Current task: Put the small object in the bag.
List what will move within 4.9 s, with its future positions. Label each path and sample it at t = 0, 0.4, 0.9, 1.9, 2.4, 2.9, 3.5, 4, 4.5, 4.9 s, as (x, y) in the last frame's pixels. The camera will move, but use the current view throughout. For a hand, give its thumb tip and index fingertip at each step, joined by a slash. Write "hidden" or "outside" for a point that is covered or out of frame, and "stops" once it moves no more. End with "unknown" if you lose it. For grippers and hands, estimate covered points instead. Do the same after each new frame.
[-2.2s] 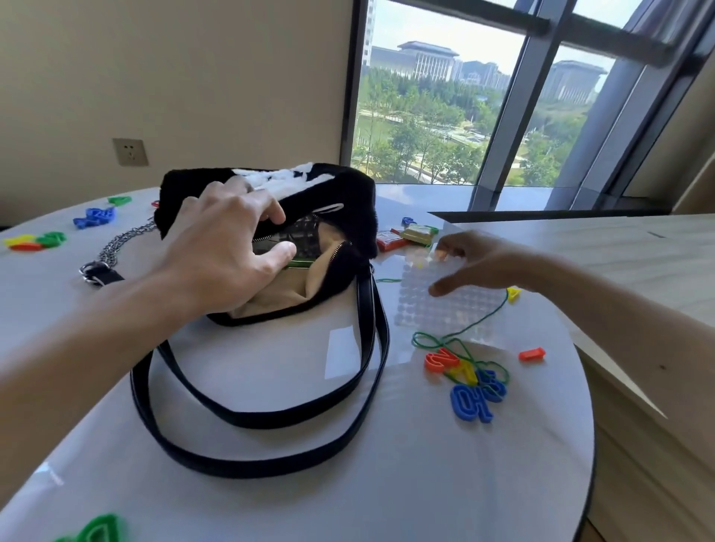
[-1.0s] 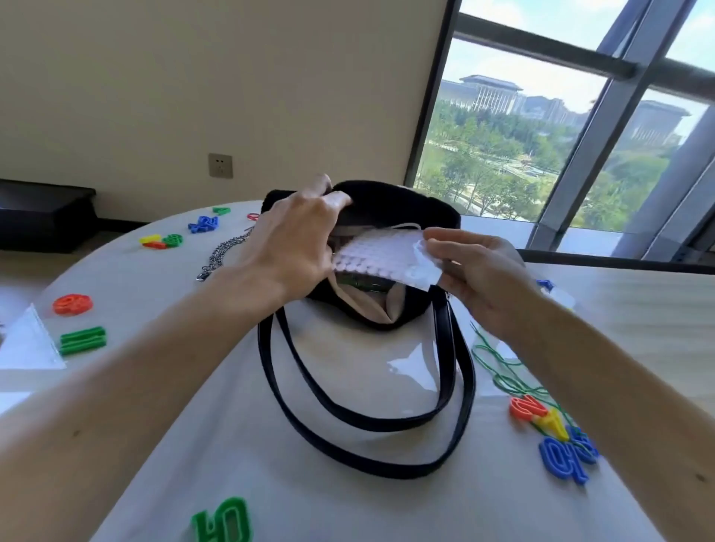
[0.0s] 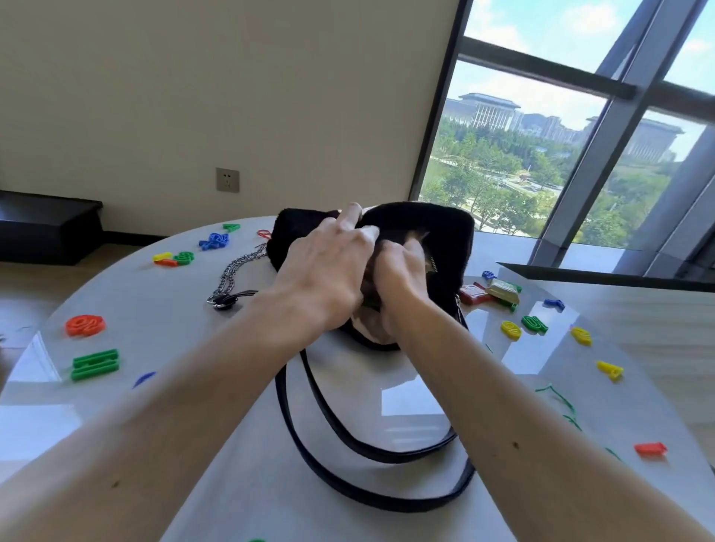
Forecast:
black plush handbag with white bear: (380, 246) (373, 252) (377, 264) (376, 264) (373, 265) (387, 256) (378, 261) (359, 276) (357, 298) (362, 304)
small red and gold packets: (492, 293) (492, 293) (497, 291) (478, 294) (517, 254) (348, 286) hidden hidden hidden hidden
left hand: (346, 270)/(366, 246) (347, 274)/(369, 248) (427, 276)/(417, 267) (402, 266)/(393, 260) (351, 292)/(324, 264) (332, 255)/(330, 251) (324, 278)/(321, 269) (327, 318)/(342, 294) (402, 251)/(389, 246) (395, 204)/(380, 208)
right hand: (374, 250)/(373, 241) (383, 283)/(362, 285) (486, 300)/(500, 280) (476, 317)/(467, 280) (510, 259)/(517, 244) (349, 306)/(362, 278) (329, 313)/(314, 286) (412, 270)/(404, 251) (401, 285)/(388, 248) (424, 211)/(410, 198)

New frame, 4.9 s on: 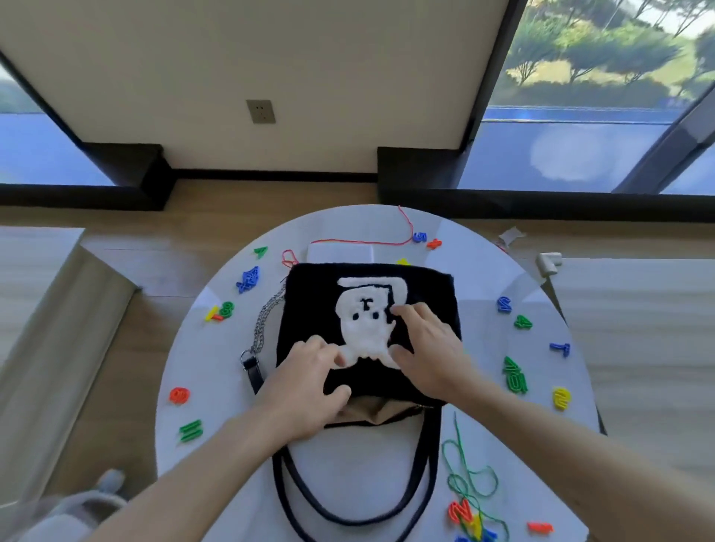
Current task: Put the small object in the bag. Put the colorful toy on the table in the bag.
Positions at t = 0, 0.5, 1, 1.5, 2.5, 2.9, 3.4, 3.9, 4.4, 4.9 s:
black plush handbag with white bear: (369, 333) (355, 333) (354, 330) (355, 329) (368, 309) (366, 315) (366, 344) stops
flat white box: (341, 254) (321, 250) (318, 253) (392, 270) hidden hidden hidden hidden hidden hidden
left hand: (350, 380)/(346, 360) (321, 311)/(324, 302) (319, 310)/(323, 302) (342, 406)/(340, 369) (340, 346)/(355, 327) (338, 359)/(349, 335) (281, 497)/(287, 475) outside outside outside
right hand: (393, 344)/(392, 307) (343, 250)/(341, 231) (340, 260)/(335, 245) (405, 263)/(409, 268) (378, 340)/(388, 337) (351, 365)/(342, 363) (350, 516)/(351, 512) outside outside outside

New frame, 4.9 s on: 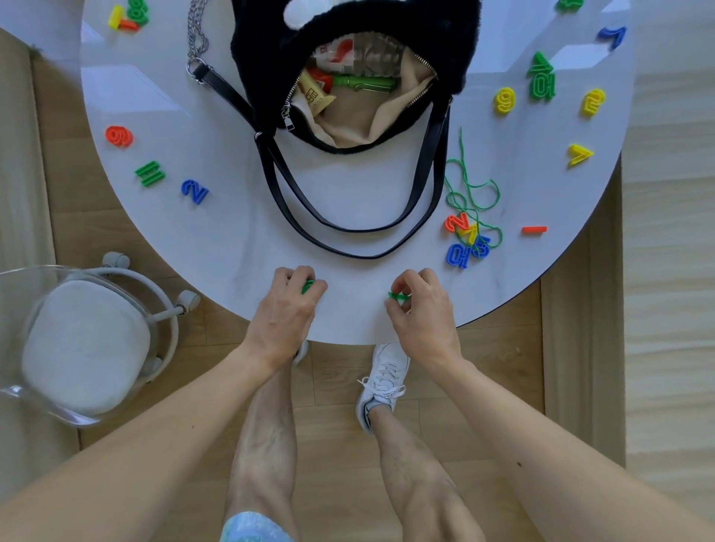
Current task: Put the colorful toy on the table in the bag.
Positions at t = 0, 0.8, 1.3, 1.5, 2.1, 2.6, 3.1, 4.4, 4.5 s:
black plush handbag with white bear: (355, 50) (355, 50) (355, 50) (355, 50) (355, 50) (355, 50) (355, 50) outside outside
blue number 0: (346, 285) (416, 260) (409, 284) (408, 286) (430, 258) hidden hidden hidden hidden
green V-shaped symbol: (398, 297) (413, 273) (405, 296) (405, 298) (437, 258) hidden hidden hidden hidden
green string: (470, 196) (470, 196) (470, 196) (454, 195) (480, 208) (488, 193) (452, 204) (359, 78) (367, 78)
blue number 10: (458, 256) (458, 256) (458, 256) (462, 241) (481, 223) (477, 245) (444, 245) (359, 87) (362, 78)
yellow plastic number: (469, 234) (470, 224) (471, 218) (471, 216) (491, 218) hidden hidden (408, 222) (408, 222)
left hand: (294, 302)/(313, 290) (419, 233)/(432, 254) (413, 260)/(419, 279) (411, 263)/(417, 282) (428, 214)/(459, 243) (483, 234)/(507, 234) (462, 201)/(487, 209) (338, 37)/(376, 45) (341, 37)/(375, 37)
right hand: (391, 297)/(395, 293) (439, 254)/(446, 234) (459, 257)/(455, 212) (459, 244)/(458, 228) (473, 234)/(479, 222) (486, 240)/(472, 222) (486, 244)/(468, 238) (374, 13)/(358, 41) (376, 28)/(362, 42)

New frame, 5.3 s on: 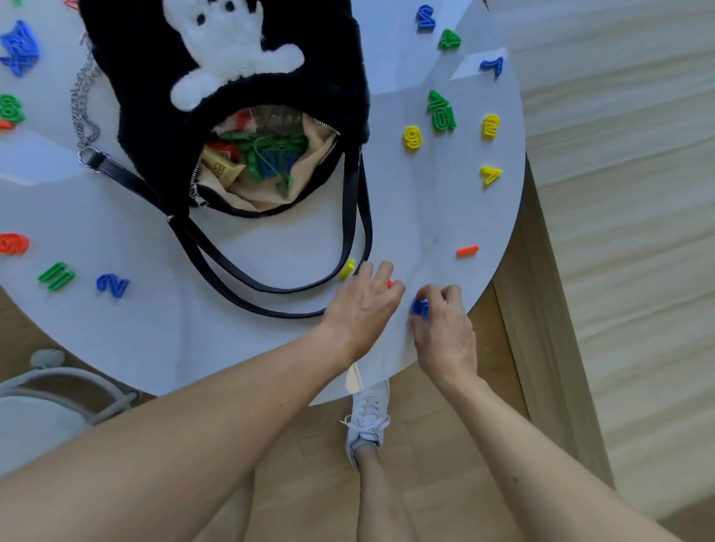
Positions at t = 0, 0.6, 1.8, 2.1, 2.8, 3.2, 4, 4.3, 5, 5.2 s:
yellow plastic number: (347, 269) (348, 267) (139, 322) (32, 327) (5, 312) outside outside outside hidden hidden
red number 2: (390, 284) hidden (140, 307) (107, 302) (40, 292) (6, 288) hidden hidden hidden hidden
blue number 5: (420, 307) (360, 271) (137, 321) (100, 315) (24, 305) outside hidden hidden hidden hidden
blue number 2: (112, 285) (112, 285) (112, 285) (112, 285) (2, 252) (45, 230) outside outside outside outside
green equals sign: (56, 276) (56, 276) (56, 276) (56, 276) (47, 283) outside outside outside outside hidden
red number 9: (12, 244) (12, 244) (12, 244) (12, 244) (32, 229) (43, 221) outside outside outside outside
bunch of green 8 with yellow and red pieces: (9, 112) (9, 112) (9, 112) (9, 112) (9, 112) (9, 112) (9, 112) (9, 112) (21, 133) outside
left hand: (374, 301)/(388, 286) (360, 326)/(379, 312) (146, 277)/(159, 291) (19, 287)/(47, 319) (45, 275)/(44, 285) outside outside outside outside outside
right hand: (414, 313)/(420, 300) (353, 273)/(354, 255) (99, 325)/(102, 300) (75, 290)/(85, 253) outside (40, 228)/(40, 225) outside outside outside/(12, 130) outside

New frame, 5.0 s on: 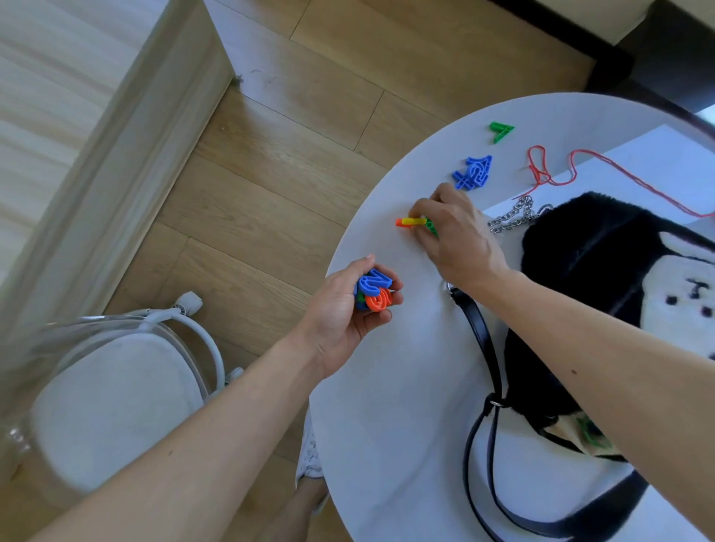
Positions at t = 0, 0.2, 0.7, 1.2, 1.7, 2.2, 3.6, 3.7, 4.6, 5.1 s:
blue number 2: (373, 282) (383, 288) (485, 365) (616, 464) hidden hidden hidden hidden hidden hidden
red number 9: (379, 300) (389, 306) (494, 383) (630, 482) hidden hidden hidden hidden hidden hidden
bunch of green 8 with yellow and red pieces: (417, 224) (424, 227) (564, 407) (628, 453) (634, 414) hidden hidden hidden hidden hidden
yellow number 9: (710, 462) (710, 462) (710, 462) (710, 462) (710, 462) (710, 462) outside outside outside outside
left hand: (376, 256)/(395, 276) (384, 265)/(409, 283) (576, 364)/(645, 410) (647, 440)/(677, 457) (646, 398)/(648, 402) (665, 427)/(647, 400) outside outside (710, 472)/outside outside
right hand: (413, 223)/(415, 219) (424, 228)/(418, 225) (616, 439)/(585, 390) outside/(706, 468) outside outside outside outside outside outside

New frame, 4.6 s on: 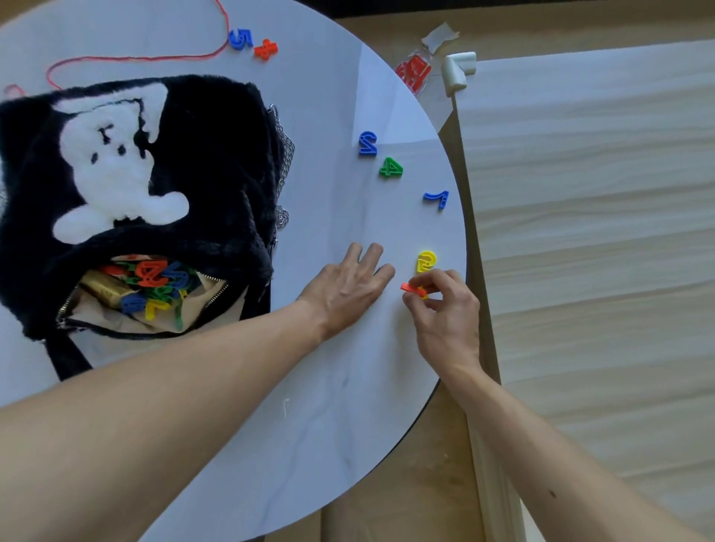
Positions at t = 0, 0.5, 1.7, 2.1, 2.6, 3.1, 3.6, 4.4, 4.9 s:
black plush handbag with white bear: (134, 201) (134, 201) (134, 201) (134, 201) (134, 201) (134, 201) (134, 201) (134, 201) (122, 187)
red minus bar: (413, 289) (394, 248) (353, 230) (369, 239) (364, 233) (359, 226) (340, 230) (218, 291) (130, 334)
yellow V-shaped symbol: (420, 286) (421, 264) hidden hidden hidden hidden hidden hidden hidden
yellow number 9: (373, 251) (366, 258) (363, 216) (376, 225) hidden hidden hidden hidden hidden
green 10 and arrow-shaped cluster: (382, 256) (382, 255) (371, 235) (382, 244) (378, 235) (374, 225) hidden hidden hidden
yellow number 2: (425, 263) hidden (437, 224) (447, 202) (402, 205) (361, 207) (342, 212) (227, 266) (144, 305)
blue number 1: (436, 199) (436, 199) (436, 199) (431, 200) (392, 209) (351, 218) (330, 221) hidden hidden
green number 4: (390, 169) (390, 169) (390, 169) (390, 169) (390, 169) (390, 169) (369, 141) (239, 234) (130, 310)
blue number 2: (368, 143) (368, 143) (368, 143) (368, 143) (368, 143) (368, 143) (334, 177) (260, 252) hidden
left hand: (355, 275)/(367, 272) (376, 239)/(390, 249) (365, 192)/(378, 203) (377, 205)/(394, 213) (385, 181)/(425, 181) (358, 180)/(378, 189) (335, 189)/(353, 192) (189, 194)/(270, 198) (103, 284)/(133, 290)
right hand: (407, 288)/(409, 286) (392, 251)/(395, 246) (429, 232)/(426, 204) (445, 203)/(436, 193) (397, 215)/(381, 197) (384, 176)/(387, 155) (360, 146)/(364, 139) (233, 244)/(213, 244) (171, 251)/(124, 204)

